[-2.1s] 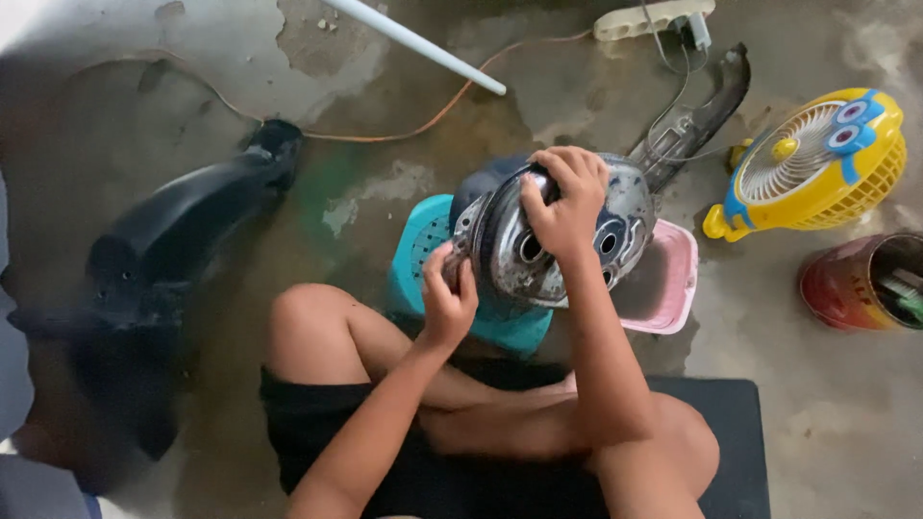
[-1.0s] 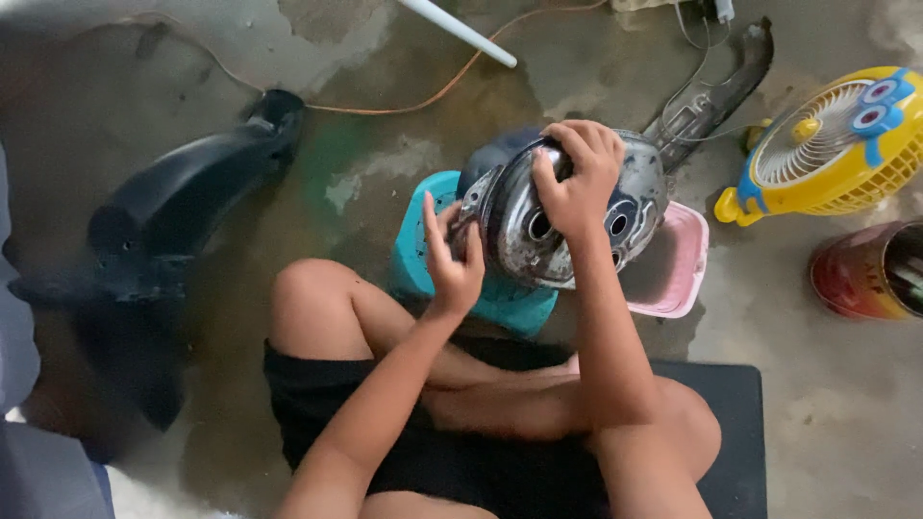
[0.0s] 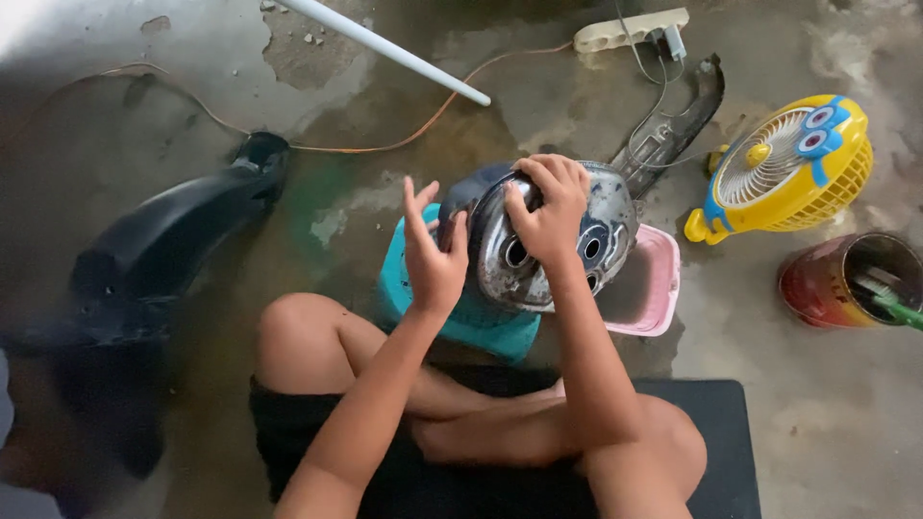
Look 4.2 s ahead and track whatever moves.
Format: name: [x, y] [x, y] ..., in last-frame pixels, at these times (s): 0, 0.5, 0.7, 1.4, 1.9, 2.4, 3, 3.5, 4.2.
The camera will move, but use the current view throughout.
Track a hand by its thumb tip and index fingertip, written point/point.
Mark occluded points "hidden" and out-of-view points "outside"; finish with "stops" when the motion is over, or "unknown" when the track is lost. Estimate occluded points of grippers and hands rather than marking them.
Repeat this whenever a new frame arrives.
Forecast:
folded brown sandpaper: [444, 235] [443, 248] [442, 258] [445, 223] [446, 214] [447, 212] [441, 237] [440, 240] [448, 207]
left hand: [462, 215]/[407, 178] [458, 229]/[403, 194] [456, 243]/[398, 209] [467, 204]/[399, 160] [466, 194]/[408, 148] [468, 195]/[417, 149] [458, 223]/[400, 176] [458, 226]/[417, 177] [467, 195]/[419, 141]

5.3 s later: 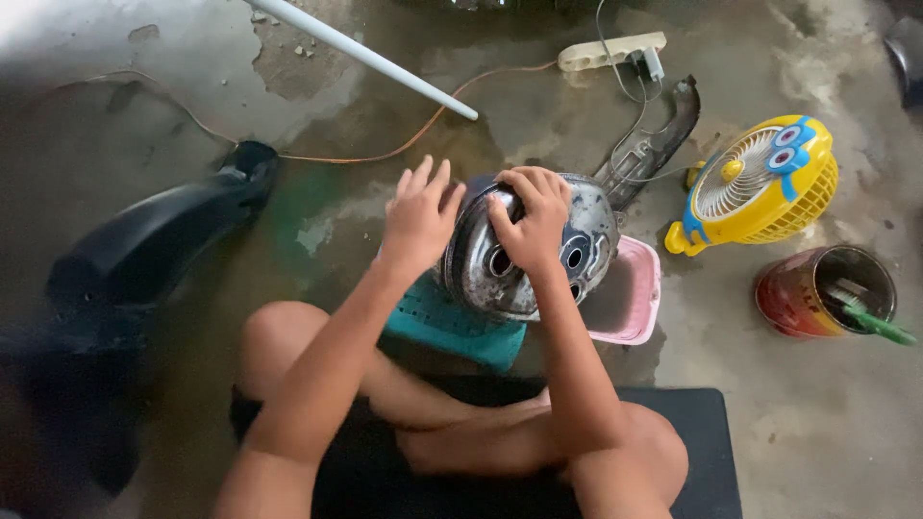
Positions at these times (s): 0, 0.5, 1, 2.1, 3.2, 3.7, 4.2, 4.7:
folded brown sandpaper: hidden hidden [686, 401] [428, 238] [424, 272] [425, 272] [426, 262] [436, 225]

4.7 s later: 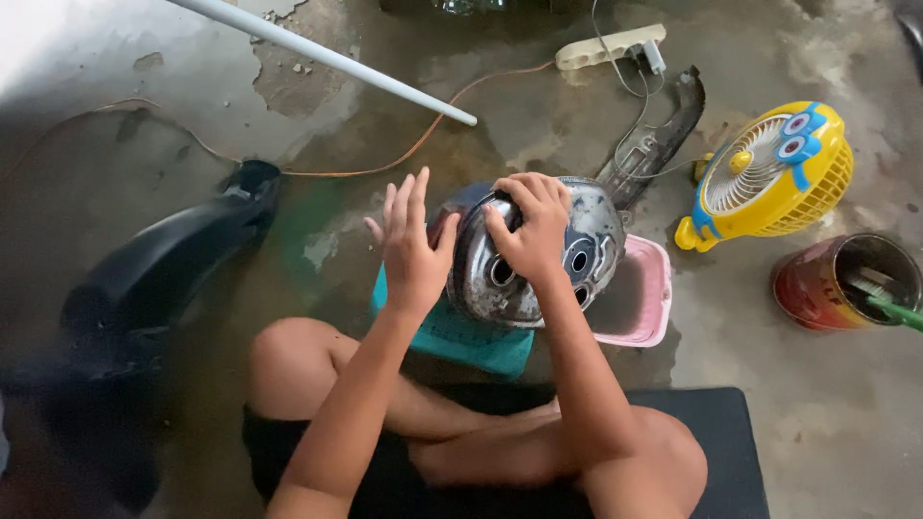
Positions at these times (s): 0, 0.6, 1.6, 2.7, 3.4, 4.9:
folded brown sandpaper: [438, 231] [434, 239] [442, 222] [438, 227] [431, 269] [438, 286]
left hand: [455, 218]/[423, 170] [451, 226]/[428, 184] [456, 211]/[439, 173] [454, 215]/[438, 176] [442, 251]/[428, 226] [447, 271]/[403, 245]

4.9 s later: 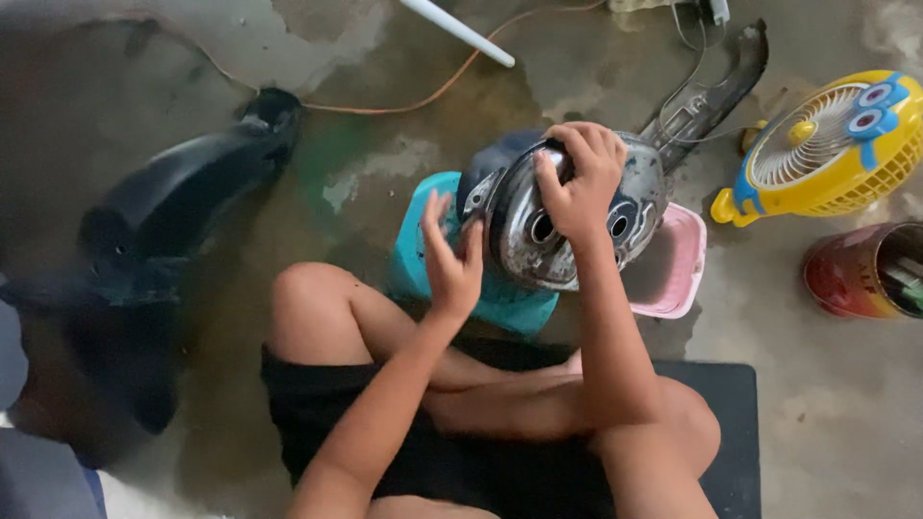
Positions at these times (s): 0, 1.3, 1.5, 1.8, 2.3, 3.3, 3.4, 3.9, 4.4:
folded brown sandpaper: [466, 239] [460, 236] [461, 231] [462, 239] [455, 207] [449, 228] [453, 222] stops
left hand: [477, 224]/[433, 192] [471, 221]/[456, 197] [472, 214]/[454, 190] [474, 222]/[459, 196] [469, 188]/[458, 167] [462, 207]/[449, 182] [466, 203]/[454, 181] [468, 202]/[452, 180] [474, 201]/[459, 169]

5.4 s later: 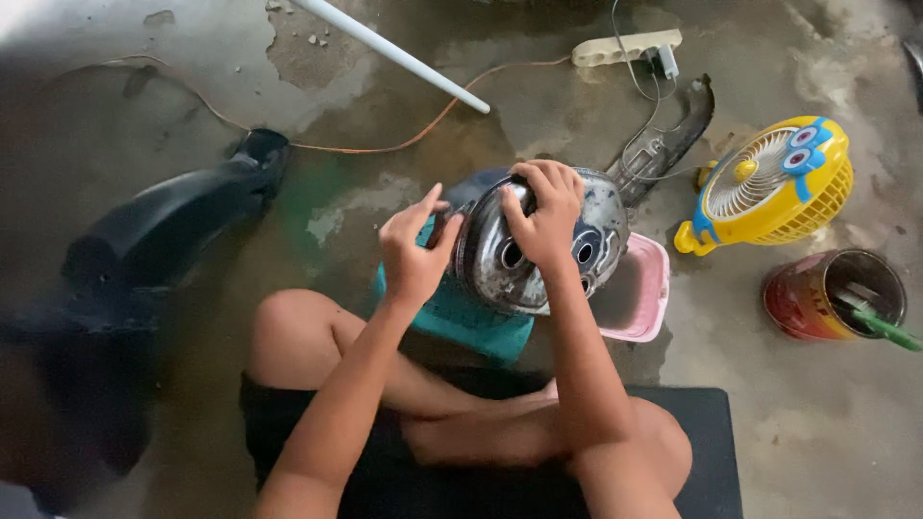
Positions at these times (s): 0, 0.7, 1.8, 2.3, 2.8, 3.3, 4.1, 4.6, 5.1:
folded brown sandpaper: [438, 231] [434, 265] [438, 217] [440, 215] [444, 207] [440, 211] [439, 247] [437, 209] [434, 231]
left hand: [456, 216]/[441, 186] [447, 250]/[438, 224] [455, 207]/[470, 206] [463, 205]/[469, 219] [464, 197]/[470, 196] [457, 196]/[466, 192] [443, 214]/[456, 208] [452, 195]/[449, 219] [420, 211]/[411, 185]

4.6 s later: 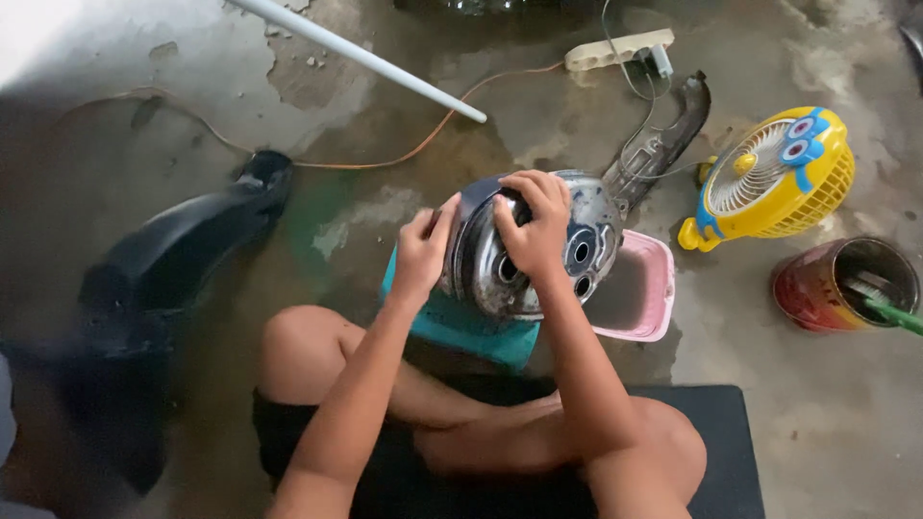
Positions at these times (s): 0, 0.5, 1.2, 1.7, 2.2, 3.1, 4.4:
folded brown sandpaper: [436, 223] [434, 246] [438, 278] [449, 296] [445, 287] [438, 263] [440, 256]
left hand: [449, 209]/[449, 233] [419, 227]/[410, 201] [421, 251]/[406, 217] [427, 269]/[417, 241] [417, 268]/[407, 233] [434, 230]/[447, 207] [449, 225]/[461, 202]

